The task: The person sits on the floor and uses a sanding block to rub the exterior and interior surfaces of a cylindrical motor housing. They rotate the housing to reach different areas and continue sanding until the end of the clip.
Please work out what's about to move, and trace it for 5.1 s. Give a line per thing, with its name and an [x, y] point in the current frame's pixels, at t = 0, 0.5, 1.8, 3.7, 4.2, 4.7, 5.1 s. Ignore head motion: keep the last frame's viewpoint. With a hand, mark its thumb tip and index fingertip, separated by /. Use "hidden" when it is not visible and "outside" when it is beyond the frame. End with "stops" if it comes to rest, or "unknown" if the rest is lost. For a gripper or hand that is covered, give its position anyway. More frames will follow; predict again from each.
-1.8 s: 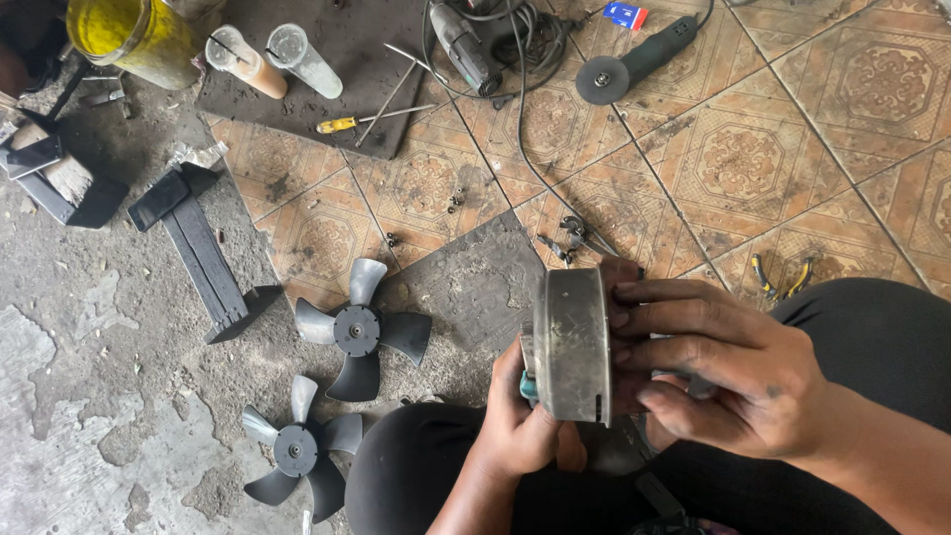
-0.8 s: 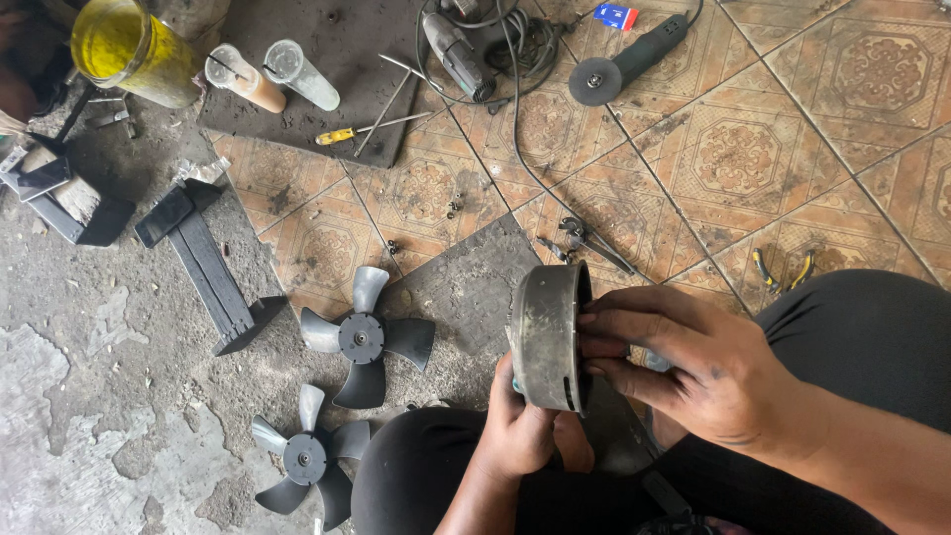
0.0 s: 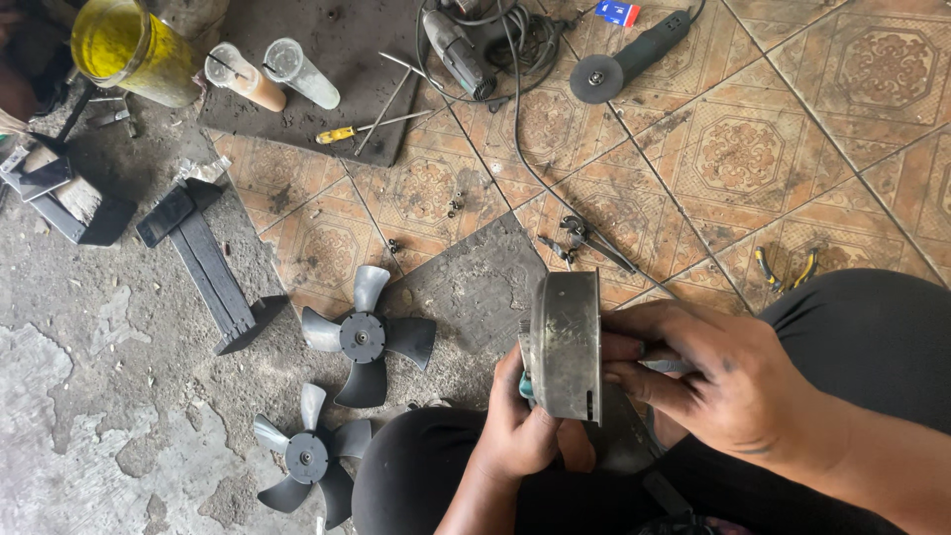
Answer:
cylindrical metal motor housing: [566, 346] [563, 333] [572, 328] hidden [536, 346] [556, 389] [574, 397]
teal-handled pliers: [526, 376] [526, 370] [531, 366] [520, 353] [501, 398] [508, 414] [522, 421]
dark red sandpaper piece: hidden hidden hidden hidden [610, 358] [625, 364] [630, 382]
left hand: [565, 392]/[577, 337] [567, 384]/[562, 333] [574, 381]/[578, 327] [535, 380]/[531, 334] [542, 401]/[520, 348] [565, 419]/[558, 372] [568, 426]/[584, 347]

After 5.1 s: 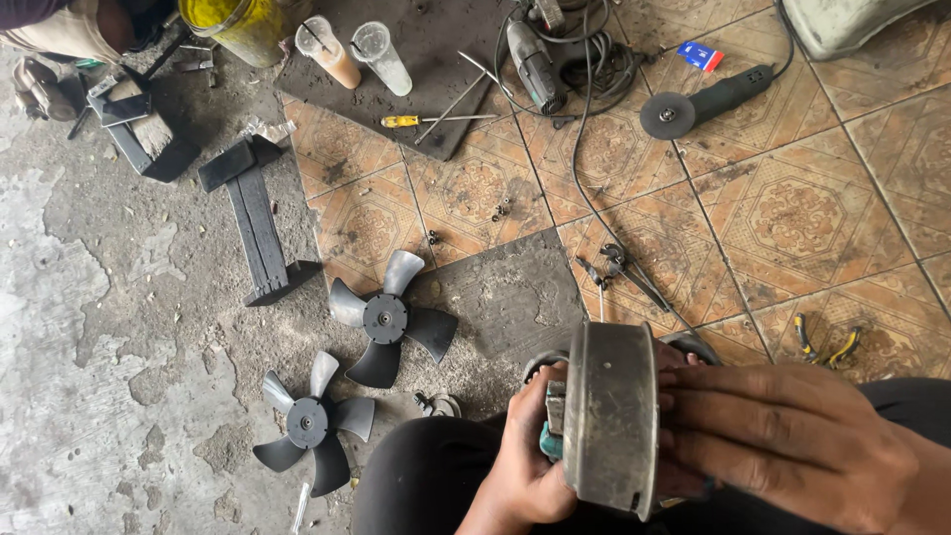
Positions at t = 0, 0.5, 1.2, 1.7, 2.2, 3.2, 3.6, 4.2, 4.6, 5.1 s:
cylindrical metal motor housing: [611, 418] [597, 409] [600, 441] [556, 424] [575, 412] [594, 402] [572, 431] [603, 461] [605, 475] [568, 403]
teal-handled pliers: [553, 429] [545, 429] [545, 445] hidden hidden [542, 423] [543, 438] [544, 461] [545, 460] hidden
dark red sandpaper piece: [672, 416] [657, 407] [660, 384] [696, 378] [692, 359] [655, 395] hidden hidden hidden [687, 370]
left hand: [601, 445]/[629, 371] [602, 446]/[620, 384] [627, 477]/[616, 370] [589, 473]/[568, 399] [585, 448]/[573, 393] [595, 441]/[581, 365] [608, 488]/[595, 408] [612, 505]/[583, 395] [593, 517]/[589, 405] [596, 452]/[596, 389]
right hand: [689, 453]/[662, 419] [679, 450]/[653, 408] [687, 448]/[673, 406] [719, 409]/[709, 366] [724, 355]/[708, 320] [660, 455]/[657, 415] [691, 481]/[683, 403] [652, 497]/[660, 435] [640, 473]/[665, 426] [712, 407]/[678, 339]

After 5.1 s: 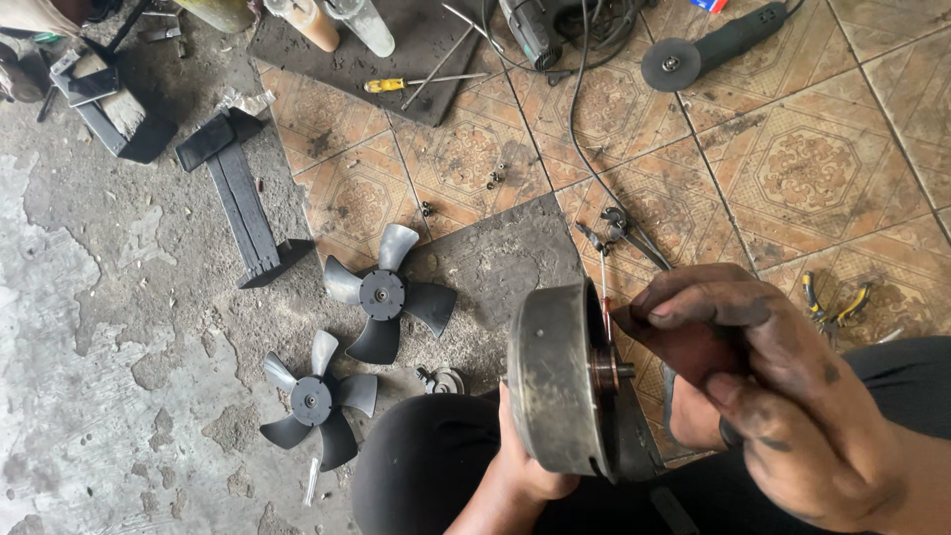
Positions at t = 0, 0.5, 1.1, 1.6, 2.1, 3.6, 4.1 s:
cylindrical metal motor housing: [562, 382] [555, 368] [563, 348] [562, 337] [570, 338] [592, 341] [603, 331]
teal-handled pliers: hidden hidden [526, 397] [527, 388] [535, 385] [544, 377] [557, 364]
dark red sandpaper piece: [685, 345] [601, 348] [613, 354] [599, 345] hidden hidden hidden
left hand: [593, 432]/[591, 366] [581, 408]/[598, 366] [565, 414]/[578, 339] [561, 397]/[559, 354] [579, 396]/[560, 331] [581, 393]/[550, 340] [584, 395]/[556, 332]
right hand: [711, 382]/[675, 312] [610, 405]/[611, 358] [619, 385]/[611, 327] [615, 393]/[596, 324] [615, 362]/[618, 307] [624, 305]/[595, 286] [643, 311]/[620, 290]

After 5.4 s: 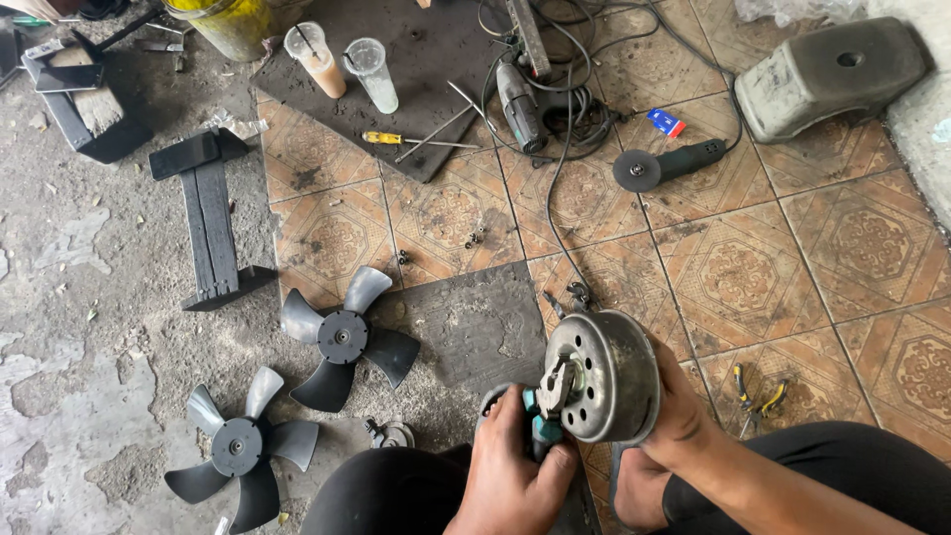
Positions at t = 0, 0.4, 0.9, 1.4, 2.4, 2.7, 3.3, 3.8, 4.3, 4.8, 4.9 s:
cylindrical metal motor housing: [602, 377] [588, 365] [587, 366] [577, 355] [582, 356] [591, 362] [596, 371] [589, 362] [600, 372] [590, 364] [583, 351]
teal-handled pliers: [547, 413] [544, 406] [544, 399] [536, 392] [537, 388] [546, 394] [544, 401] [543, 393] [548, 400] [537, 395] [538, 382]
left hand: [563, 448]/[526, 393] [571, 441]/[560, 409] [571, 430]/[546, 386] [559, 422]/[557, 390] [554, 419]/[555, 386] [562, 427]/[559, 391] [562, 432]/[559, 385] [560, 425]/[560, 387] [561, 433]/[561, 386] [549, 424]/[541, 382] [552, 412]/[551, 378]
right hand: [596, 394]/[620, 333] [615, 347]/[607, 328] [624, 346]/[620, 321] [606, 345]/[598, 321] [608, 373]/[598, 349] [619, 360]/[587, 330] [624, 370]/[589, 362] [616, 365]/[596, 353] [621, 389]/[601, 368] [600, 354]/[583, 356] [605, 350]/[587, 354]

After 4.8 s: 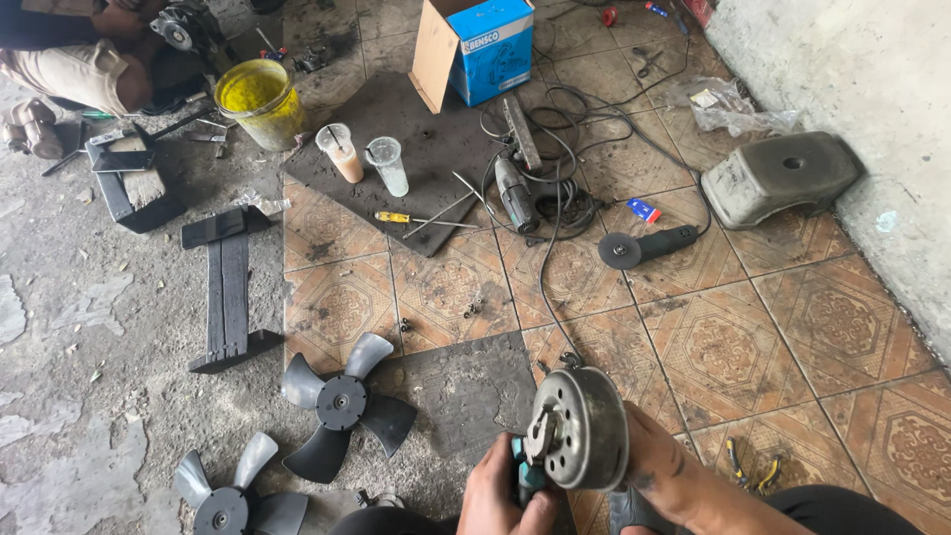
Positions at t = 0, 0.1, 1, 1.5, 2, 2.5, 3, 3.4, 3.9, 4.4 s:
cylindrical metal motor housing: [581, 428] [574, 416] [559, 406] [562, 416] [571, 419] [569, 426] [556, 412] [566, 425] [592, 437] [632, 467]
teal-handled pliers: [532, 459] [533, 449] [529, 439] [524, 446] [527, 449] [524, 455] [520, 444] [522, 455] [535, 462] [560, 484]
left hand: [544, 488]/[535, 448] [546, 479]/[545, 446] [542, 467]/[546, 440] [538, 471]/[527, 431] [539, 481]/[530, 440] [540, 484]/[526, 443] [535, 477]/[532, 438] [540, 484]/[537, 454] [556, 495]/[527, 458] [564, 499]/[537, 446]
right hand: [589, 417]/[574, 420] [594, 412]/[577, 418] [585, 401]/[576, 395] [590, 410]/[576, 411] [593, 404]/[570, 419] [581, 401]/[556, 415] [577, 391]/[554, 398] [592, 444]/[571, 416] [602, 476]/[600, 423] [609, 499]/[605, 437]

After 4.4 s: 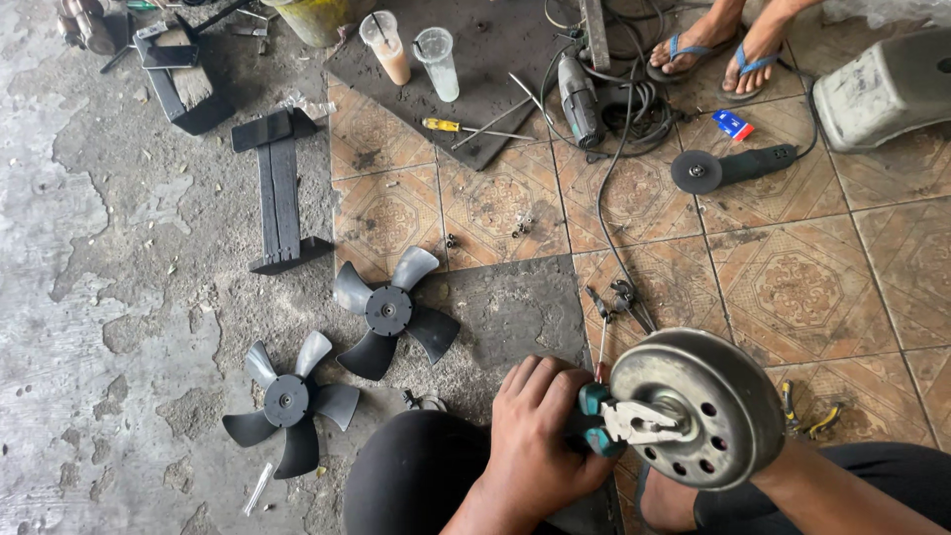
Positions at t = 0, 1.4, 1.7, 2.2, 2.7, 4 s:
cylindrical metal motor housing: [695, 409] [707, 435] [704, 445] [699, 454] [711, 424] [679, 411]
teal-handled pliers: [612, 421] [606, 418] [603, 421] [602, 427] [596, 411] [591, 396]
left hand: [614, 435]/[590, 379] [621, 441]/[611, 341] [617, 429]/[619, 351] [619, 437]/[623, 353] [614, 438]/[589, 322] [600, 404]/[598, 328]
right hand: [660, 431]/[665, 370] [660, 462]/[666, 391] [659, 468]/[666, 396] [663, 473]/[671, 399] [667, 467]/[680, 391] [679, 458]/[692, 384]

